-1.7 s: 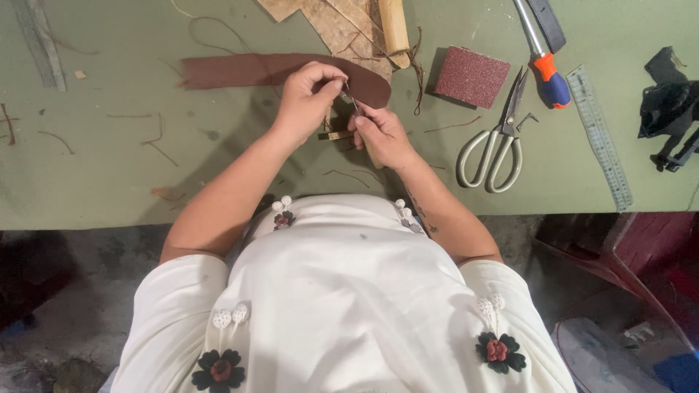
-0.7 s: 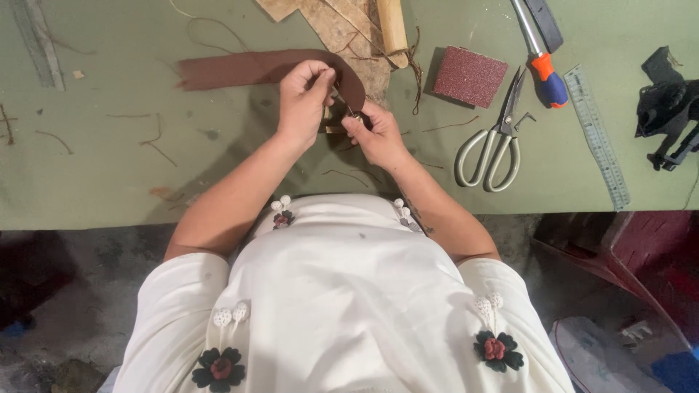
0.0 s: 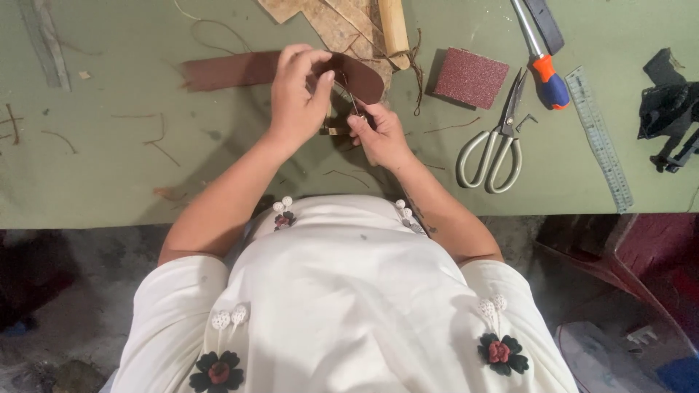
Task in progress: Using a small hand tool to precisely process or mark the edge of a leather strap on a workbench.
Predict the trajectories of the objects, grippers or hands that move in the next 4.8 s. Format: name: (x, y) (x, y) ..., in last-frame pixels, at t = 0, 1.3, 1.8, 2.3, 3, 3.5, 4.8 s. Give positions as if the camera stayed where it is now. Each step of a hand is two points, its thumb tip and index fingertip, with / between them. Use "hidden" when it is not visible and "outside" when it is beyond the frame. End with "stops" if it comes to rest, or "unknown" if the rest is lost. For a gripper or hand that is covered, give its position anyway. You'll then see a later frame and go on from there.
brown leather strap: (271, 67) (281, 65) (280, 65) (286, 66) stops
left hand: (329, 74)/(329, 58) (335, 84)/(342, 85) (340, 74)/(343, 79) (343, 73)/(342, 85) (343, 77)/(341, 86) stops
right hand: (350, 118)/(348, 96) (355, 114)/(353, 93) (352, 114)/(352, 92) (355, 114)/(351, 92) (356, 119)/(347, 119) (357, 117)/(347, 112) (358, 121)/(347, 104)

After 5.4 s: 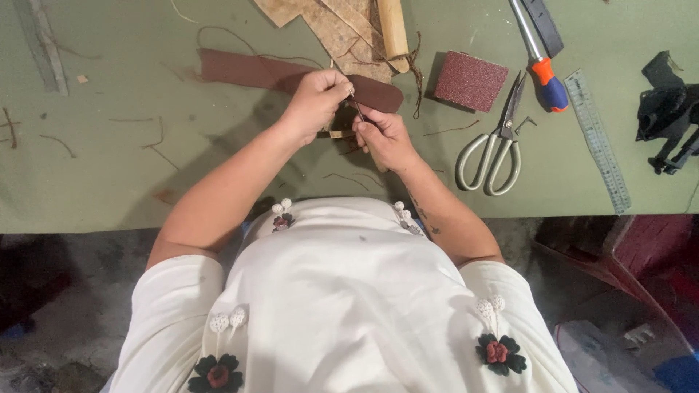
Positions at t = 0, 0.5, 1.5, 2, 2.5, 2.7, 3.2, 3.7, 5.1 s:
left hand: (350, 85)/(344, 96) (349, 86)/(349, 94) (349, 91)/(356, 87) (346, 93)/(352, 91) (348, 101)/(352, 100) (348, 94)/(353, 92) (345, 85)/(349, 90) (348, 80)/(357, 86) (345, 83)/(347, 86)

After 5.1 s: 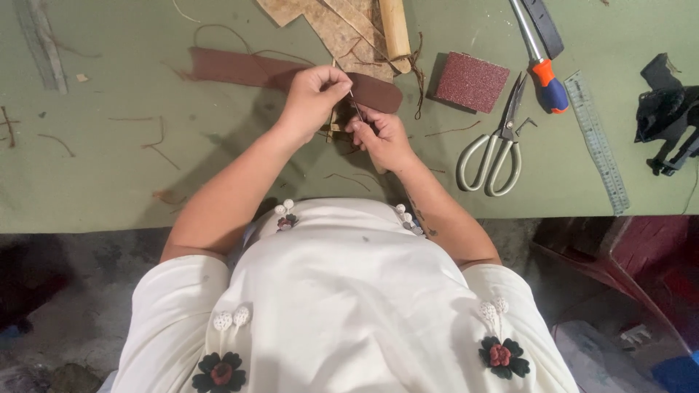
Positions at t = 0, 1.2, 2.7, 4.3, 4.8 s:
left hand: (347, 84)/(349, 87) (345, 88)/(351, 88) (341, 95)/(331, 101) unknown

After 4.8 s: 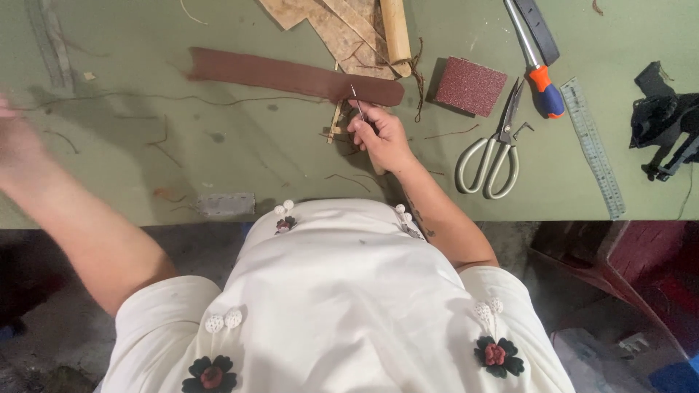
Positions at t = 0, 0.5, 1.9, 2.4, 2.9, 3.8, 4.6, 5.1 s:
brown leather strap: (295, 76) (297, 80) (287, 29) (289, 27) (293, 33) (290, 32) (306, 31) (300, 33)
wooden-handled awl: (366, 124) (367, 126) (349, 101) (348, 103) (347, 106) (349, 106) (355, 108) (351, 117)
long brown thread: hidden (177, 98) (152, 95) stops
right hand: (356, 120)/(349, 106) (358, 123)/(350, 105) (344, 92)/(341, 68) (340, 97)/(334, 77) (339, 99)/(335, 75) (339, 100)/(335, 76) (350, 92)/(338, 74) (341, 100)/(337, 103)

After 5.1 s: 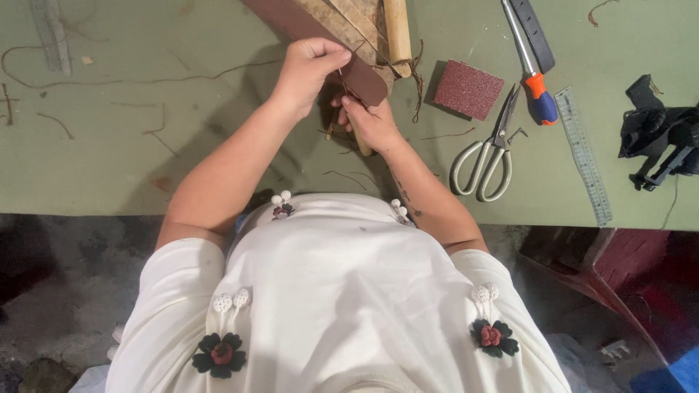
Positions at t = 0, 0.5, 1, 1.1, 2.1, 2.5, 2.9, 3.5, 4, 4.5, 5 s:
brown leather strap: (308, 28) (307, 27) (304, 27) (304, 26) (300, 35) (299, 38) (299, 36) (298, 36) (296, 32) (297, 33) (287, 32)
wooden-handled awl: (354, 116) (352, 117) (351, 114) (351, 112) (359, 118) (359, 118) (359, 118) (359, 118) (358, 119) (359, 109) (369, 100)
left hand: (349, 54)/(347, 61) (346, 53)/(344, 55) (345, 53)/(342, 54) (345, 53)/(342, 54) (339, 73)/(347, 65) (343, 69)/(345, 73) (343, 62)/(345, 64) (351, 61)/(350, 69) (348, 57)/(343, 71) (338, 61)/(345, 61) (349, 60)/(352, 62)
right hand: (345, 98)/(340, 101) (341, 98)/(335, 103) (343, 101)/(334, 105) (345, 103)/(334, 92) (350, 103)/(345, 79) (350, 103)/(345, 78) (352, 100)/(346, 74) (352, 100)/(345, 70) (351, 103)/(345, 78) (351, 94)/(345, 75) (361, 93)/(354, 77)

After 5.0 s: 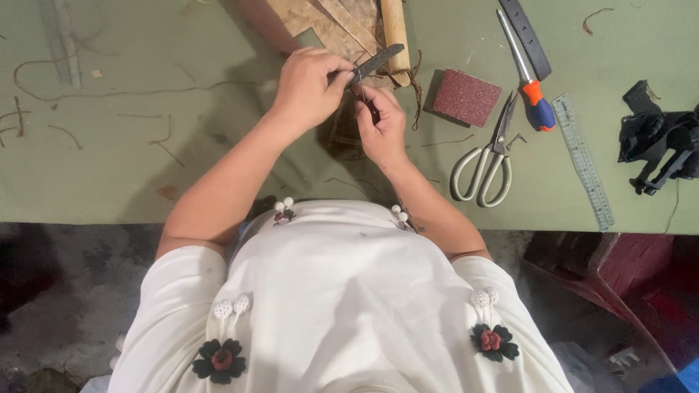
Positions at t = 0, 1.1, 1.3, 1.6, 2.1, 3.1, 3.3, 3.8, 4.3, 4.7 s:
brown leather strap: (289, 47) (300, 65) (302, 63) (299, 67) (307, 80) (331, 64) (300, 38) (336, 69) (351, 74) (334, 66)
wooden-handled awl: (369, 110) (387, 101) (386, 102) (387, 107) (387, 108) (483, 114) (572, 154) (431, 117) (395, 78) (454, 117)
long brown thread: (153, 92) (156, 95) (156, 94) (156, 96) (155, 96) (401, 69) (424, 82) (376, 76) (359, 60) (426, 48)
left hand: (349, 72)/(353, 74) (361, 83)/(361, 84) (362, 86)/(364, 81) (360, 81)/(367, 75) (360, 92)/(373, 86) (322, 55)/(333, 54) (286, 34)/(298, 35) (320, 56)/(326, 58) (337, 71)/(347, 71) (321, 56)/(330, 56)
right hand: (361, 104)/(354, 88) (377, 94)/(372, 91) (376, 97)/(370, 93) (375, 103)/(369, 99) (379, 98)/(374, 108) (496, 94)/(489, 81) (613, 123)/(618, 104) (412, 101)/(411, 93) (362, 67)/(364, 69) (481, 60)/(477, 63)

